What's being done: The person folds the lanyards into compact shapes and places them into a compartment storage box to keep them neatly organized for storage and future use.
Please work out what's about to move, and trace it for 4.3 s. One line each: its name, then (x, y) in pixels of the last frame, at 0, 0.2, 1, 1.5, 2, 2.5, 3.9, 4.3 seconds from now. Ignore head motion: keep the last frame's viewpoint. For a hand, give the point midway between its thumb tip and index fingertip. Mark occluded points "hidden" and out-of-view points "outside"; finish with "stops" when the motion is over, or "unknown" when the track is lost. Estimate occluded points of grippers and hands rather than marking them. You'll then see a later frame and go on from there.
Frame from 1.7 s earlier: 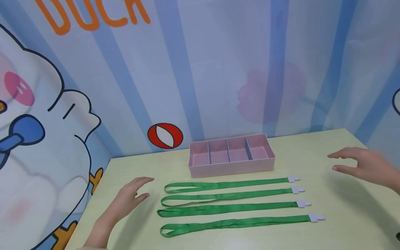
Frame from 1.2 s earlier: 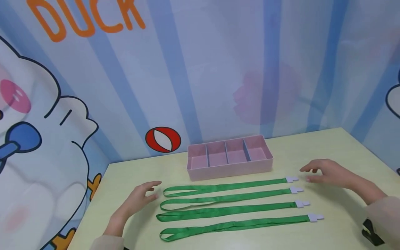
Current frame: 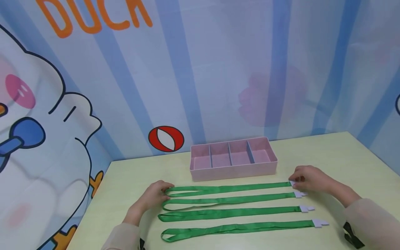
green lanyard with white clip: (232, 188) (232, 188) (236, 185) (241, 178) (247, 178) (252, 181) (242, 191) (244, 191)
left hand: (174, 187) (173, 187) (172, 189) (173, 185) (175, 186) (177, 187) (203, 169) (212, 161)

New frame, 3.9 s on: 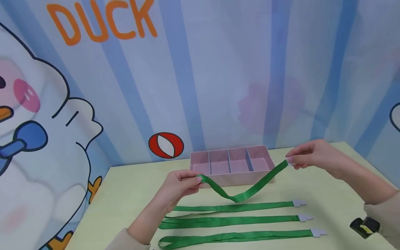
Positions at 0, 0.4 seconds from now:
left hand: (202, 174) (212, 166)
right hand: (281, 156) (263, 152)

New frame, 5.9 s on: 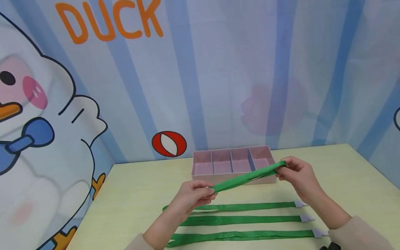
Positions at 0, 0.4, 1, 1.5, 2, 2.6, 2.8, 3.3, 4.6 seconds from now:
green lanyard with white clip: (248, 178) (247, 179) (241, 184) (240, 186) (241, 187) (243, 184) (243, 184) (245, 183) (245, 191)
left hand: (213, 183) (211, 184) (207, 184) (206, 190) (207, 188) (208, 186) (210, 185) (215, 184) (235, 183)
right hand: (271, 163) (274, 165) (273, 172) (267, 169) (270, 174) (272, 172) (271, 171) (269, 170) (246, 180)

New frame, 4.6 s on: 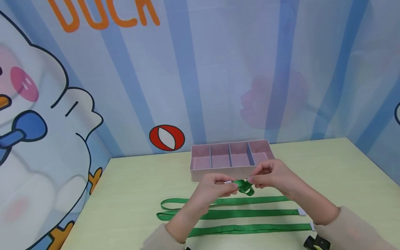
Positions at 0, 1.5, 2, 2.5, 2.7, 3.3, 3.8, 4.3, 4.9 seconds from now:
green lanyard with white clip: (244, 186) (246, 189) (248, 183) (248, 182) (249, 181) (253, 176) (256, 175) (251, 180) (249, 185)
right hand: (245, 175) (240, 178) (245, 175) (246, 175) (250, 175) (254, 162) (258, 161) (258, 178) (261, 179)

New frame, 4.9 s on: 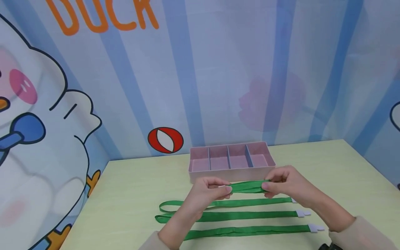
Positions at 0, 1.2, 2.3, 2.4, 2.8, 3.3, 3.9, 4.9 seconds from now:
left hand: (228, 182) (230, 183) (237, 181) (237, 180) (234, 180) (233, 183) (235, 184) (244, 179)

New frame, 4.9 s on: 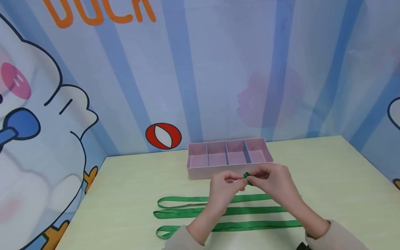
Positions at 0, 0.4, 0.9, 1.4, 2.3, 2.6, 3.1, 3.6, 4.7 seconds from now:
green lanyard with white clip: (248, 178) (246, 178) (245, 176) (250, 182) (248, 183) (244, 186) (243, 186) (243, 183) (236, 178)
left hand: (242, 175) (242, 174) (241, 172) (240, 175) (238, 178) (236, 181) (235, 182) (234, 180) (228, 174)
right hand: (243, 174) (243, 174) (240, 176) (241, 176) (245, 174) (245, 178) (244, 179) (243, 175) (250, 163)

